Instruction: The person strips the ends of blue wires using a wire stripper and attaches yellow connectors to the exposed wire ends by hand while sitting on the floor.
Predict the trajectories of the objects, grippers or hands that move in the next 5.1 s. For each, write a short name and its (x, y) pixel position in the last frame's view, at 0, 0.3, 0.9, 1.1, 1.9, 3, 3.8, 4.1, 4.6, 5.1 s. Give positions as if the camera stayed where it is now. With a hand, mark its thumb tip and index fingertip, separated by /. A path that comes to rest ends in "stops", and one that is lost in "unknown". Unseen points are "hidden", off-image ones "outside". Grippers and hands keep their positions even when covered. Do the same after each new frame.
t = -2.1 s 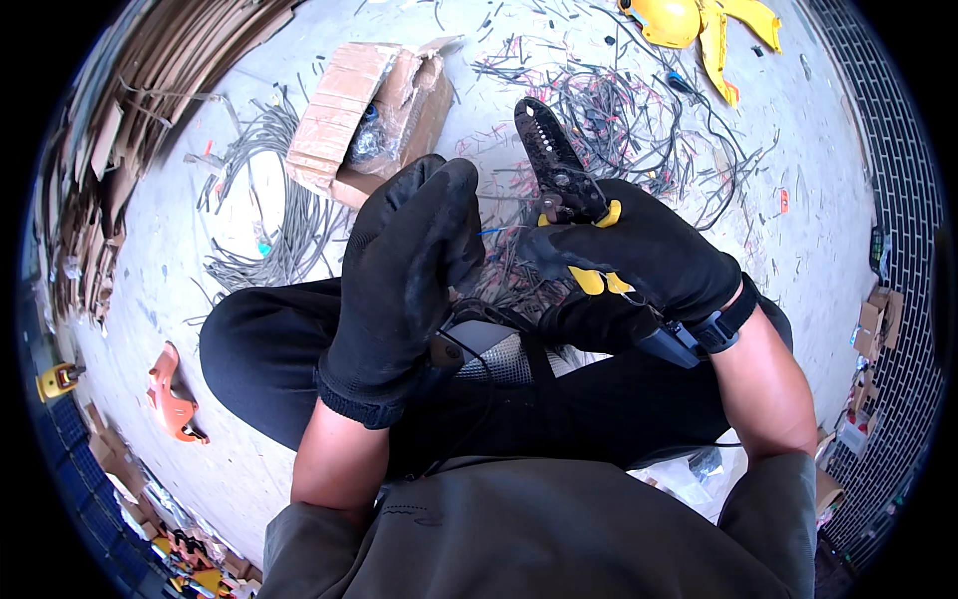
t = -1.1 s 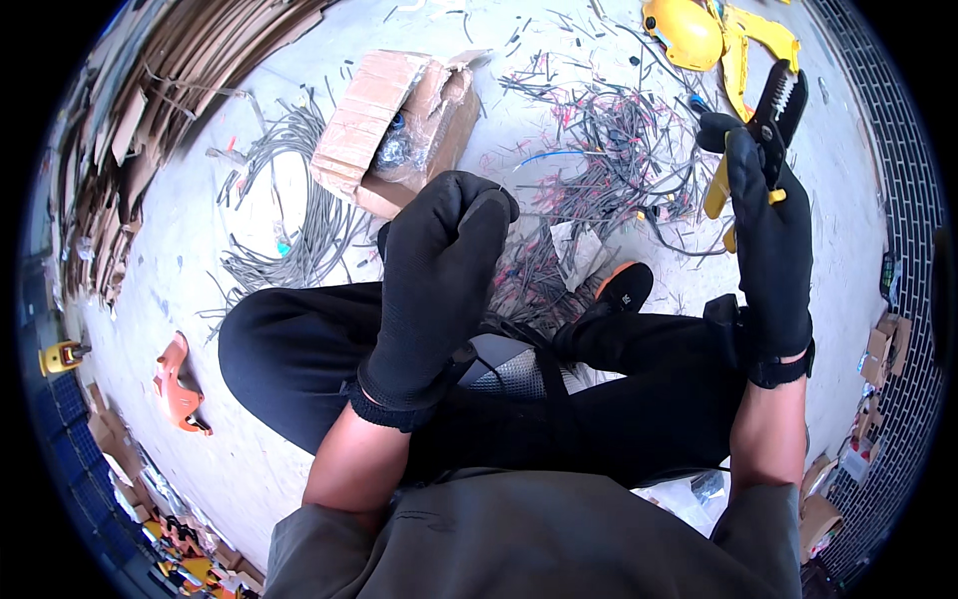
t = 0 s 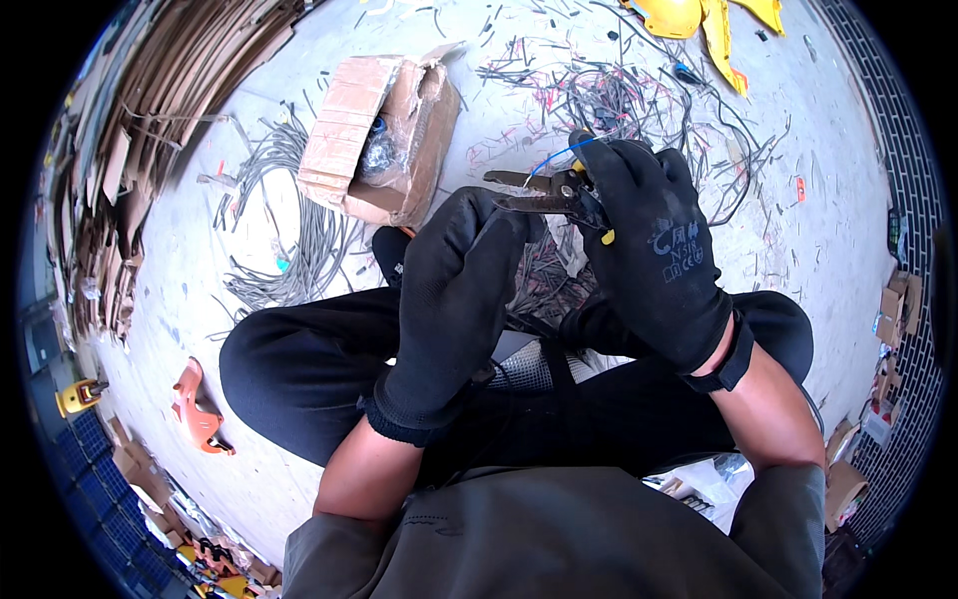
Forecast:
wire stripper with black jaws and yellow handles: (569, 195) (571, 195) (573, 195) (574, 192) (574, 192) (576, 224) (576, 219) stops
thin blue wire: (554, 156) (569, 165) (572, 167) (573, 164) (560, 161) (554, 177) (559, 193) (561, 186) stops
left hand: (509, 212)/(532, 226) (518, 218)/(537, 239) (525, 225)/(539, 248) (523, 225)/(539, 248) (530, 233)/(538, 252) (521, 232)/(512, 259) (531, 243)/(521, 259) stops
right hand: (595, 214)/(587, 148) (599, 209)/(593, 155) (601, 210)/(597, 159) (603, 211)/(599, 155) (602, 204)/(601, 161) (570, 261)/(565, 246) (577, 262)/(562, 243) (575, 262)/(561, 244) (573, 260)/(563, 246) (568, 258)/(561, 245)

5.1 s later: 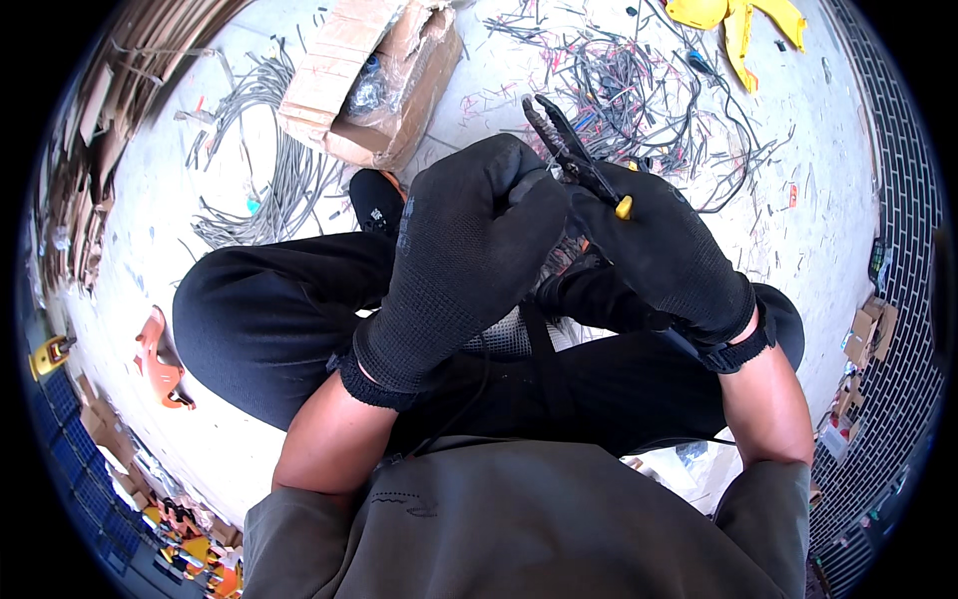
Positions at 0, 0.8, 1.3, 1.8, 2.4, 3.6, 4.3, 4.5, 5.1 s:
wire stripper with black jaws and yellow handles: (584, 172) (581, 161) (587, 154) (593, 152) (679, 105) (646, 178) (625, 179) (723, 102) (589, 162)
thin blue wire: (578, 132) (556, 167) hidden hidden hidden (429, 71) (502, 174) (451, 151) (457, 162)
left hand: (543, 190)/(529, 211) (543, 192)/(515, 222) (545, 204)/(523, 232) (548, 226)/(526, 252) (577, 338)/(555, 354) (477, 80)/(508, 85) (525, 164)/(520, 164) (469, 154)/(482, 157) (490, 140)/(501, 148)
right hand: (577, 213)/(569, 200) (568, 205)/(571, 199) (577, 182)/(590, 190) (578, 170)/(600, 184) (635, 97)/(639, 135) (623, 190)/(606, 231) (617, 181)/(601, 206) (693, 104)/(673, 135) (595, 187)/(591, 131)

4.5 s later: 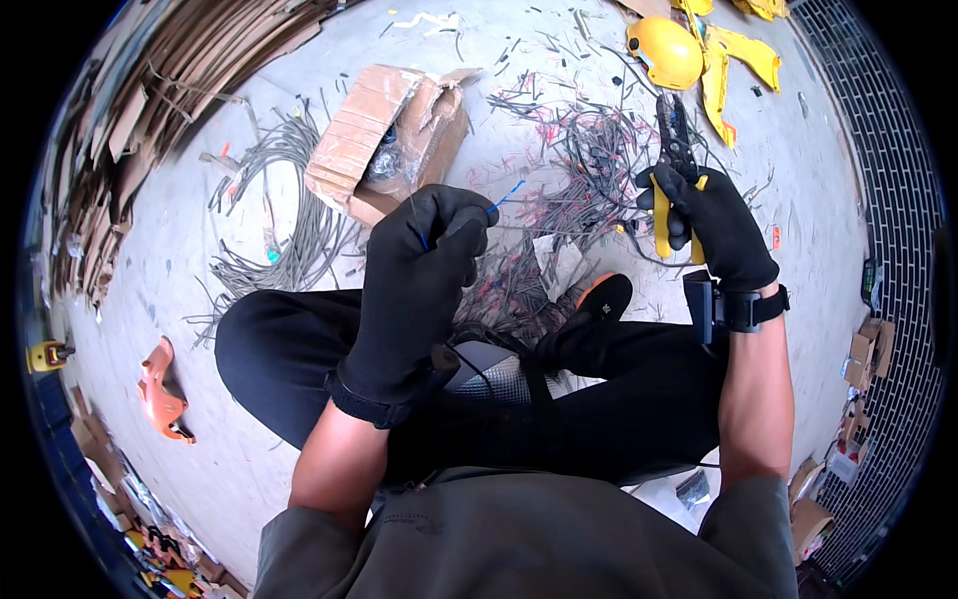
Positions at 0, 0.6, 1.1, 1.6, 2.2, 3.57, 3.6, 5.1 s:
wire stripper with black jaws and yellow handles: (680, 168) (572, 229) (558, 238) (556, 238) (553, 238) (612, 184) (619, 178) (556, 247)
thin blue wire: (467, 222) (470, 230) (497, 230) (498, 233) (500, 234) (509, 246) stops
left hand: (480, 224)/(490, 227) (495, 214)/(504, 219) (510, 227)/(517, 240) (515, 225)/(520, 241) (521, 230)/(529, 241) (525, 253)/(531, 260) (521, 248)/(528, 255) (529, 249)/(532, 258)
right hand: (654, 173)/(641, 200) (578, 248)/(574, 203) (555, 256)/(560, 230) (551, 259)/(560, 237) (551, 262)/(560, 236) (595, 207)/(608, 211) (597, 204)/(609, 209) (560, 267)/(567, 248)

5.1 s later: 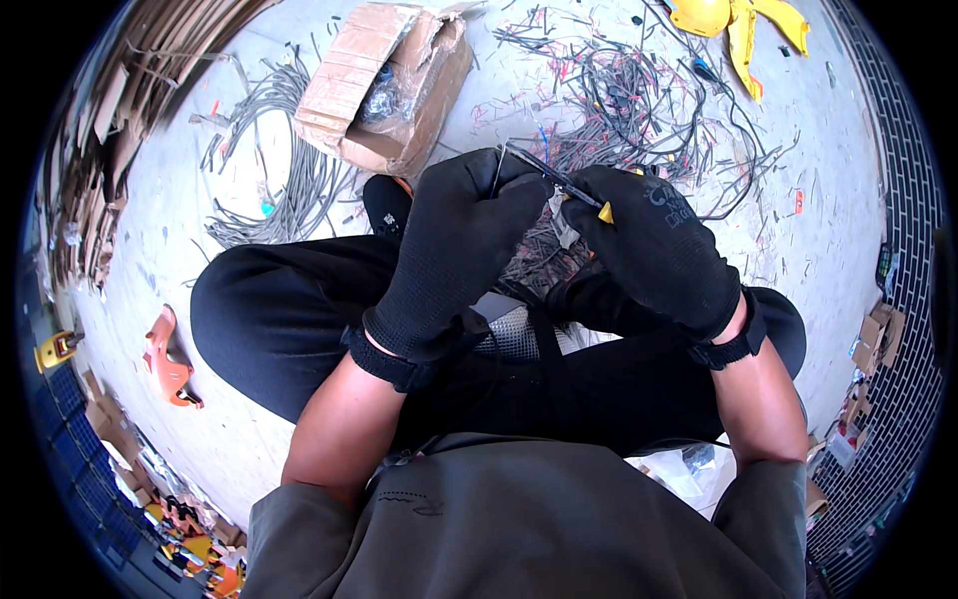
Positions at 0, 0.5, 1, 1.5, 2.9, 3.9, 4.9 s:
wire stripper with black jaws and yellow handles: (572, 189) (569, 192) (597, 159) (648, 133) hidden (604, 184) (604, 184)
thin blue wire: (509, 181) (505, 182) (522, 189) (492, 192) (468, 166) (420, 180) (591, 175)
left hand: (540, 190)/(544, 200) (539, 188)/(535, 204) (563, 212)/(560, 221) (528, 202)/(536, 205) (499, 170)/(515, 182) (440, 169)/(473, 162) (585, 223)/(598, 194)
right hand: (577, 212)/(586, 190) (578, 218)/(588, 189) (597, 189)/(614, 178) (629, 149)/(642, 169) (543, 166)/(532, 143) (417, 30)/(409, 14) (647, 97)/(622, 113)

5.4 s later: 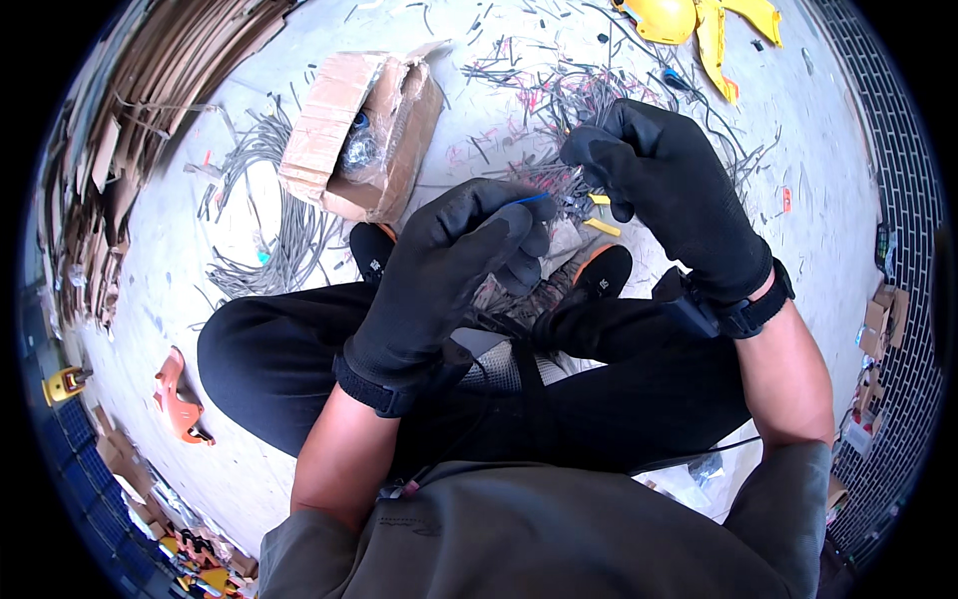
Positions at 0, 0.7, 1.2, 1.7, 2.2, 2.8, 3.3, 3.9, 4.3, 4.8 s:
thin blue wire: (543, 196) (541, 186) (563, 168) (607, 151) (564, 169) (538, 196) (530, 184) (540, 187) (551, 203) (533, 205)
left hand: (518, 214)/(543, 208) (510, 235)/(534, 235) (514, 229)/(538, 247) (464, 196)/(444, 151) (547, 212)/(553, 190) (504, 193)/(524, 188) (512, 205)/(520, 183) (529, 218)/(532, 194) (547, 226)/(547, 226) (532, 224)/(541, 216)
right hand: (579, 146)/(593, 166) (587, 112)/(572, 132) (650, 63)/(619, 81) (658, 73)/(629, 96) (594, 119)/(580, 142) (579, 181)/(571, 189) (570, 187)/(562, 191) (579, 176)/(563, 171) (577, 207)/(570, 197) (560, 213)/(560, 204)

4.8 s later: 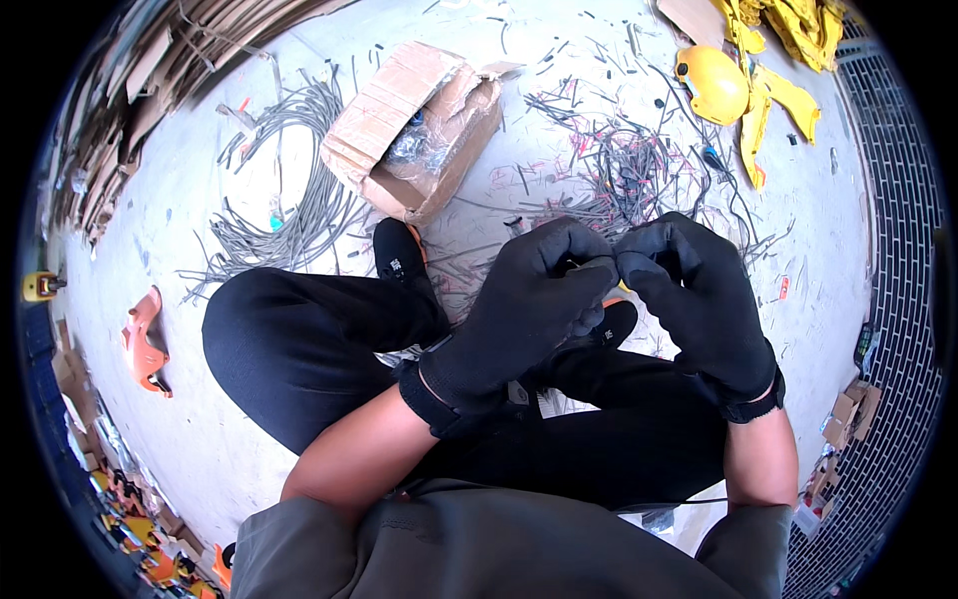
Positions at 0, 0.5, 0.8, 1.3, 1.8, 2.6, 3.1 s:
thin blue wire: (612, 256) (613, 259) hidden hidden hidden (621, 250) (602, 239)
left hand: (609, 274)/(614, 267) (599, 280)/(605, 265) (588, 272)/(589, 261) (570, 256)/(578, 253) (573, 269)/(592, 255) (598, 261)/(606, 247) (593, 249)/(594, 249)
right hand: (635, 270)/(636, 262) (634, 273)/(635, 268) (629, 274)/(637, 258) (631, 268)/(640, 254) (630, 242)/(635, 234) (656, 236)/(642, 237) (666, 238)/(638, 236)

